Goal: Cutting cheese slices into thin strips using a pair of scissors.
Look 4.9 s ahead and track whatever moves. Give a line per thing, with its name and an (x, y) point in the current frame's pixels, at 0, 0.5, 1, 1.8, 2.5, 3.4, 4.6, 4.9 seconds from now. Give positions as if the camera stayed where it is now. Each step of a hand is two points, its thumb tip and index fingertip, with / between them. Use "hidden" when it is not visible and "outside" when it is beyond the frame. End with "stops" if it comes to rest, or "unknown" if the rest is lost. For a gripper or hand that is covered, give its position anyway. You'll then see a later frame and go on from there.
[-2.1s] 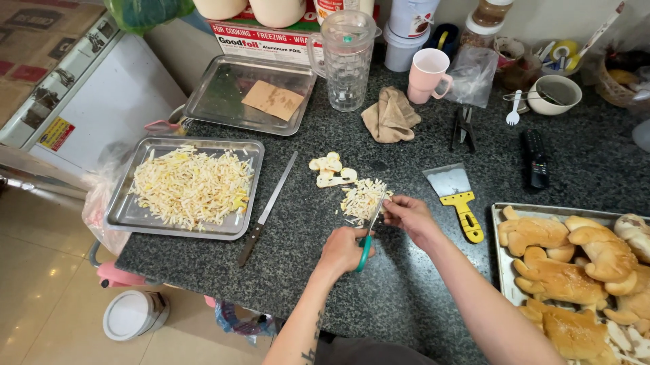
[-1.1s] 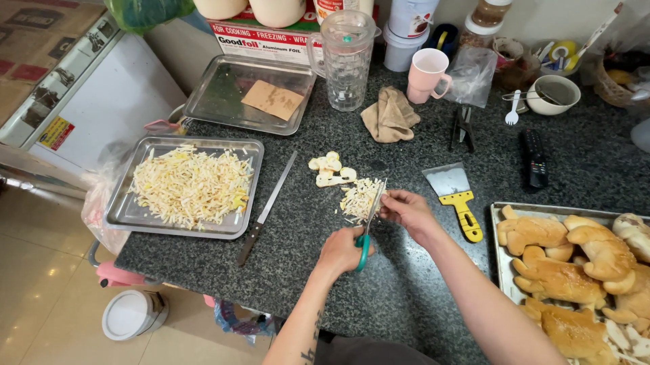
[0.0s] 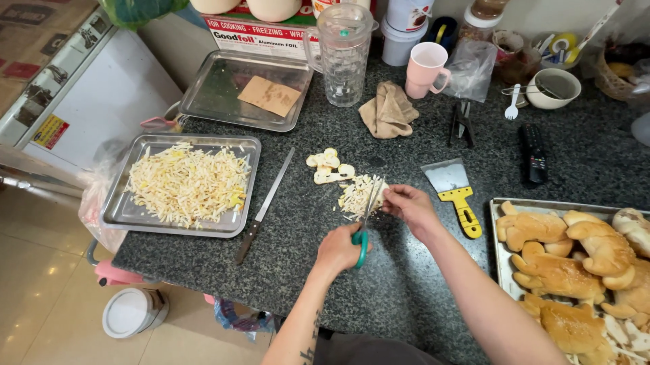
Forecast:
left hand: (371, 245)/(361, 228) (373, 246)/(366, 233) (372, 246)/(368, 240) (370, 248)/(363, 245) (371, 248)/(367, 239) (369, 247)/(363, 241) (369, 249)/(369, 235) (368, 249)/(364, 240)

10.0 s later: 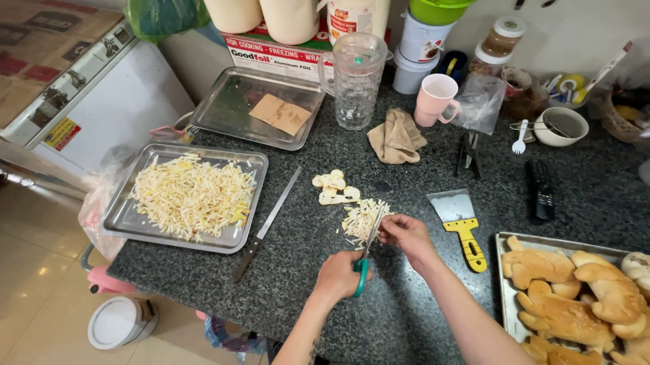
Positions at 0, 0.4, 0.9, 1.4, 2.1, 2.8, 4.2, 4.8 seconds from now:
green-handled scissors: (366, 252) (366, 254) (364, 252) (366, 252) (367, 255) (368, 251) (365, 252) (298, 227)
left hand: (366, 277)/(362, 271) (366, 277)/(366, 263) (364, 275)/(363, 265) (368, 273)/(361, 271) (368, 277)/(366, 263) (374, 273)/(370, 267) (370, 269)/(367, 253) (300, 246)/(283, 218)
right hand: (386, 223)/(381, 223) (385, 223)/(382, 224) (388, 221)/(383, 222) (387, 221)/(382, 221) (387, 224)/(383, 225) (386, 219)/(385, 219) (393, 221)/(391, 228) (370, 200)/(371, 197)

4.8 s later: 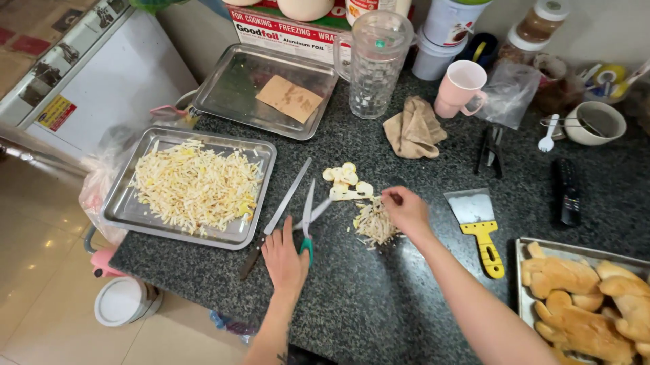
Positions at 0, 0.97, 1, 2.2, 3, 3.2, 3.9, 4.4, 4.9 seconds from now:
green-handled scissors: (306, 227) (306, 227) (306, 227) (379, 253) stops
pale cheese slice: (346, 174) (370, 165) (374, 166) (410, 222) (407, 224) (404, 230) (409, 222) (406, 225) (404, 229)
left hand: (307, 247)/(290, 219) (307, 241)/(286, 216) (307, 241)/(286, 215) (386, 279)/(374, 257) (385, 280)/(382, 264) (384, 281)/(381, 271) (389, 284)/(379, 260) (384, 282)/(381, 270) (382, 282)/(382, 269)
right hand: (383, 200)/(384, 196) (372, 170)/(370, 170) (375, 170)/(371, 171) (405, 228)/(399, 227) (398, 227)/(399, 230) (397, 231)/(398, 235) (405, 225)/(405, 226) (398, 227)/(399, 232) (397, 230)/(398, 235)

